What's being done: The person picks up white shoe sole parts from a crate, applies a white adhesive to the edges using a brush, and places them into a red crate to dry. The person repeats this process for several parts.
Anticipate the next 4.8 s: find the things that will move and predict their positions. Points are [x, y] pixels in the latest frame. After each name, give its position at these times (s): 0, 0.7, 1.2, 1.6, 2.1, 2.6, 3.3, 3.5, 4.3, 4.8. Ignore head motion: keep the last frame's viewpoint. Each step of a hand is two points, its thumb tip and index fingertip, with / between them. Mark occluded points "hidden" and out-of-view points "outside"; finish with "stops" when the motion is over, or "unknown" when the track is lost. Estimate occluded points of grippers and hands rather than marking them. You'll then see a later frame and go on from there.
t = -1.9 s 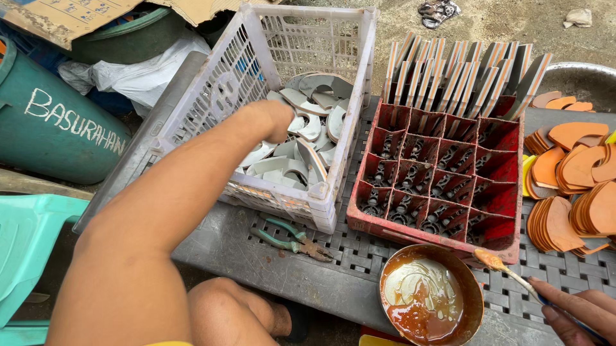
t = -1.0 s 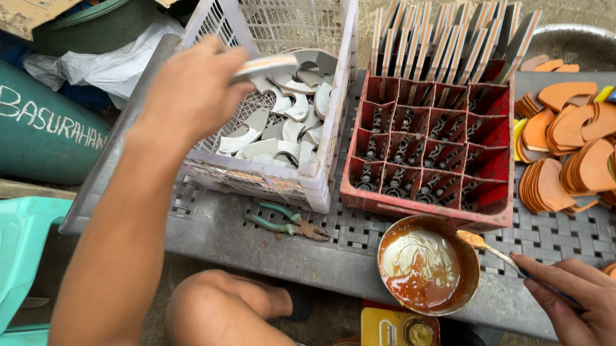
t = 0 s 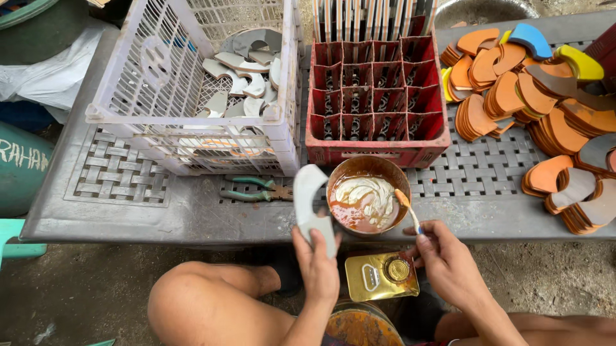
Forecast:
blue and white toothbrush: [415, 221] [391, 207] [378, 195] [414, 186] [376, 236] [529, 157] [380, 198] [407, 170] [409, 167] [421, 170]
curved white-grey sole part: [308, 211] [301, 231] [326, 219] [326, 215] [330, 216] [317, 164] [354, 197] [355, 198] [344, 192] [343, 193]
left hand: [311, 234]/[309, 220] [312, 246]/[314, 234] [328, 235]/[331, 222] [329, 232]/[332, 221] [332, 234]/[335, 222] [318, 189]/[320, 176] [356, 204]/[359, 201] [358, 207]/[361, 201] [353, 208]/[354, 201] [352, 209]/[353, 202]
right hand: [420, 239]/[411, 233] [403, 220]/[399, 202] [394, 208]/[383, 195] [430, 202]/[420, 185] [391, 241]/[381, 227] [505, 188]/[495, 170] [395, 215]/[380, 190] [414, 187]/[411, 163] [411, 192]/[411, 165] [422, 186]/[425, 161]

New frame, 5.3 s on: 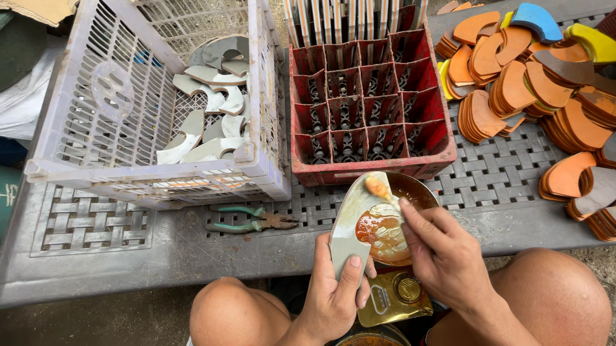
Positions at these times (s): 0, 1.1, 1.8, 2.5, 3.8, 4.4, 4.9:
blue and white toothbrush: [398, 206] [413, 231] [418, 191] [400, 247] [436, 244] [409, 242] [385, 252]
curved white-grey sole part: [347, 228] [348, 228] [338, 221] [360, 234] [372, 261] [360, 241] [358, 235]
left hand: [354, 256]/[355, 237] [350, 254]/[353, 241] [345, 251]/[346, 231] [335, 264]/[338, 234] [332, 273]/[347, 250] [332, 266]/[338, 238] [331, 266]/[335, 234]
right hand: [407, 232]/[402, 204] [431, 247]/[412, 221] [429, 222]/[422, 190] [436, 262]/[401, 237] [455, 256]/[438, 233] [425, 258]/[415, 236] [410, 270]/[389, 242]

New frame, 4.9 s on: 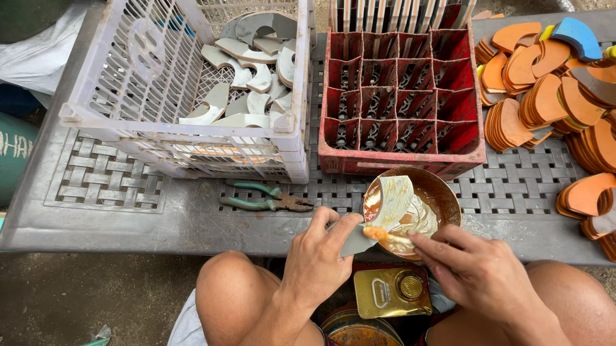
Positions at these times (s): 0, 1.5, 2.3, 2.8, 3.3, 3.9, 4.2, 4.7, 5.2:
blue and white toothbrush: [405, 241] [441, 207] [407, 250] [407, 235] [404, 242] [444, 214] [458, 189] [546, 172] [531, 172]
curved white-grey sole part: [380, 221] [374, 219] [375, 221] [378, 220] [372, 219] [378, 227] [381, 237] [318, 145] outside
left hand: [348, 249]/[357, 217] [341, 249]/[348, 217] [341, 249]/[350, 218] [341, 251]/[351, 219] [339, 248]/[346, 216] [341, 247]/[353, 222] [336, 256]/[352, 230] [304, 201]/[279, 107] outside
right hand: [429, 261]/[412, 232] [452, 224]/[452, 205] [424, 267]/[406, 240] [422, 252]/[411, 227] [430, 259]/[412, 236] [455, 224]/[452, 203] [469, 202]/[470, 184] [547, 186]/[554, 169] [534, 185]/[535, 173]

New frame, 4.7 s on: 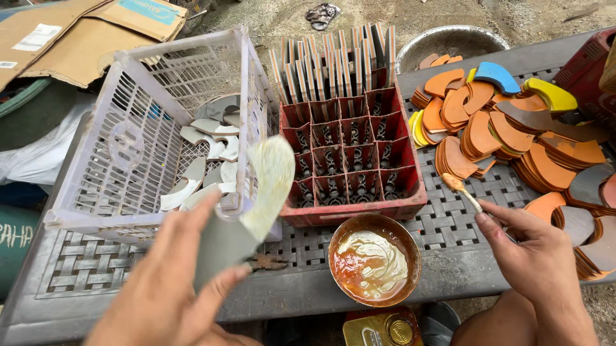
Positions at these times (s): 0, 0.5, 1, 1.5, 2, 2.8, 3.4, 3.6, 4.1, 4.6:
blue and white toothbrush: [476, 207] [470, 206] [462, 219] [455, 223] [456, 229] [454, 228] [455, 223] stops
curved white-grey sole part: [252, 219] [371, 33] [375, 46] [371, 54] [368, 55] [370, 53] [372, 52] [374, 53] [379, 62] [379, 62]
left hand: [240, 272]/[211, 196] [365, 43]/[359, 4] [376, 28]/[371, 13] [379, 35]/[374, 26] [375, 38]/[368, 26] unknown
right hand: [479, 220]/[483, 203] [473, 219]/[475, 206] [464, 226]/[468, 215] [458, 228]/[461, 220] [458, 232]/[461, 222] [458, 236]/[458, 223] [457, 229]/[457, 216] stops

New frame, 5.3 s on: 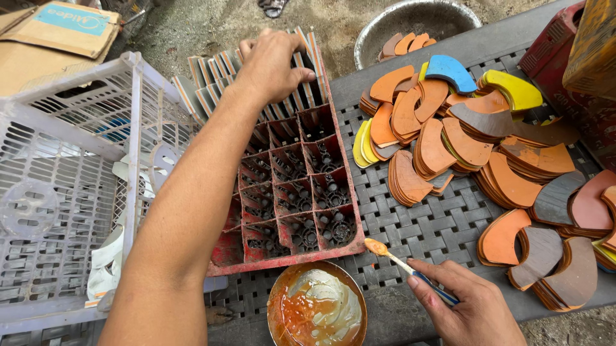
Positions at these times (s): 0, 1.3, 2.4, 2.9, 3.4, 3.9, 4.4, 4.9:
blue and white toothbrush: [410, 271] [416, 275] [450, 257] [373, 313] [325, 323] [319, 339] outside outside
curved white-grey sole part: hidden hidden [138, 288] outside outside outside outside outside
right hand: [414, 287]/[411, 267] [420, 290]/[419, 267] [436, 253]/[441, 246] [377, 331]/[377, 305] [331, 343]/[331, 326] outside outside outside

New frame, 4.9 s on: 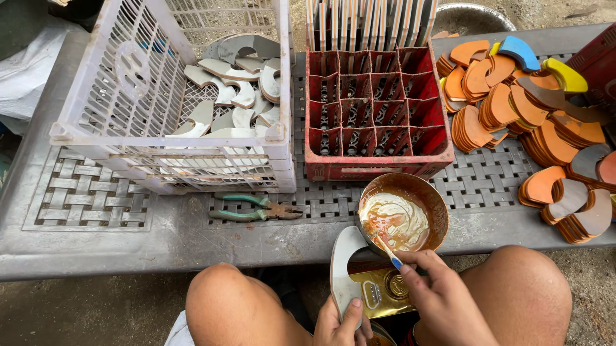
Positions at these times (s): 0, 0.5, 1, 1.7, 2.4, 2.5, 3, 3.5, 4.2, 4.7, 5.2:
blue and white toothbrush: [393, 258] [388, 232] [384, 204] [370, 215] [374, 214] [384, 202] [394, 203] [383, 206] [390, 228] [376, 234] [388, 200]
curved white-grey sole part: [342, 274] [316, 209] [340, 215] [333, 216] [333, 216] [333, 215] [330, 215] [340, 220] [349, 223] [346, 222] [334, 219]
left hand: [355, 296]/[361, 287] [319, 243]/[322, 231] [348, 238]/[350, 230] [344, 239]/[343, 230] [347, 244]/[345, 230] [347, 244]/[345, 231] [345, 243]/[342, 227] [348, 245]/[348, 237] [351, 249]/[352, 241] [349, 248]/[348, 240] [344, 243]/[344, 236]
right hand: [406, 272]/[399, 257] [525, 206]/[519, 186] [390, 224]/[385, 202] [386, 234]/[378, 210] [385, 224]/[387, 197] [385, 221]/[387, 195] [393, 215]/[395, 190] [403, 232]/[389, 206] [418, 248]/[391, 226] [409, 247]/[385, 224] [394, 226]/[386, 203]

